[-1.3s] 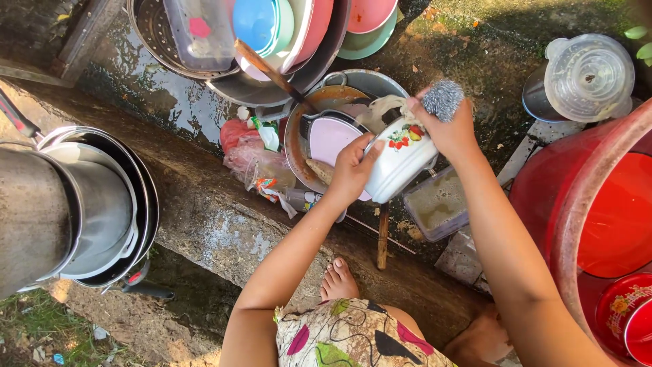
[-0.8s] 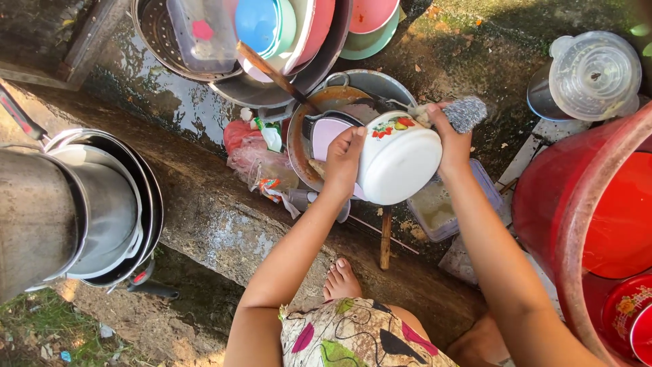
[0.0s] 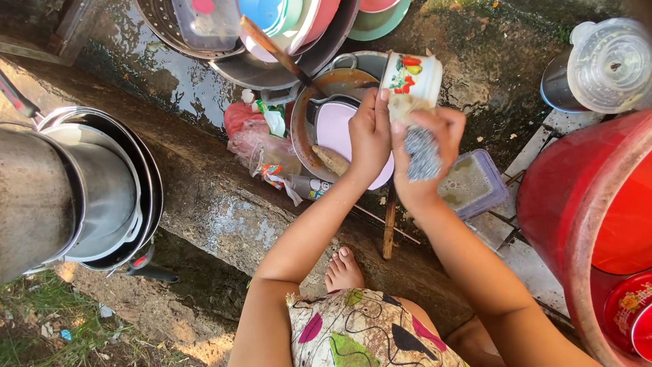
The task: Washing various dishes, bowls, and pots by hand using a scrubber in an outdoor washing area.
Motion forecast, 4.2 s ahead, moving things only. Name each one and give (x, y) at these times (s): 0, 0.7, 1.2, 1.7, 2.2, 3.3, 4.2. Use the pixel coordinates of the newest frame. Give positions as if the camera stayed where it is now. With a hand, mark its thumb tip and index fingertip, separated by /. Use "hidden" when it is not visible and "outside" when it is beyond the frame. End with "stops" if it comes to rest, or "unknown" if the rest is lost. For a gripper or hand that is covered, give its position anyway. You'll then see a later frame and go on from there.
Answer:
white enamel pot with floral print: (412, 87) (397, 118) (368, 96) (408, 95) (372, 103) (418, 145) (430, 137)
steel wool scrubber with beige rag: (420, 146) (440, 128) (417, 145) (431, 150) (457, 126) (402, 115) (426, 109)
left hand: (383, 95)/(393, 105) (371, 111)/(388, 116) (402, 135)/(398, 121) (403, 153)/(404, 131) (344, 116)/(327, 85) (387, 132)/(385, 118) (415, 110)/(410, 99)
right hand: (399, 125)/(418, 119) (426, 114)/(421, 110) (414, 123)/(408, 121) (424, 119)/(427, 112) (454, 91)/(445, 94) (398, 139)/(414, 116) (419, 135)/(418, 119)

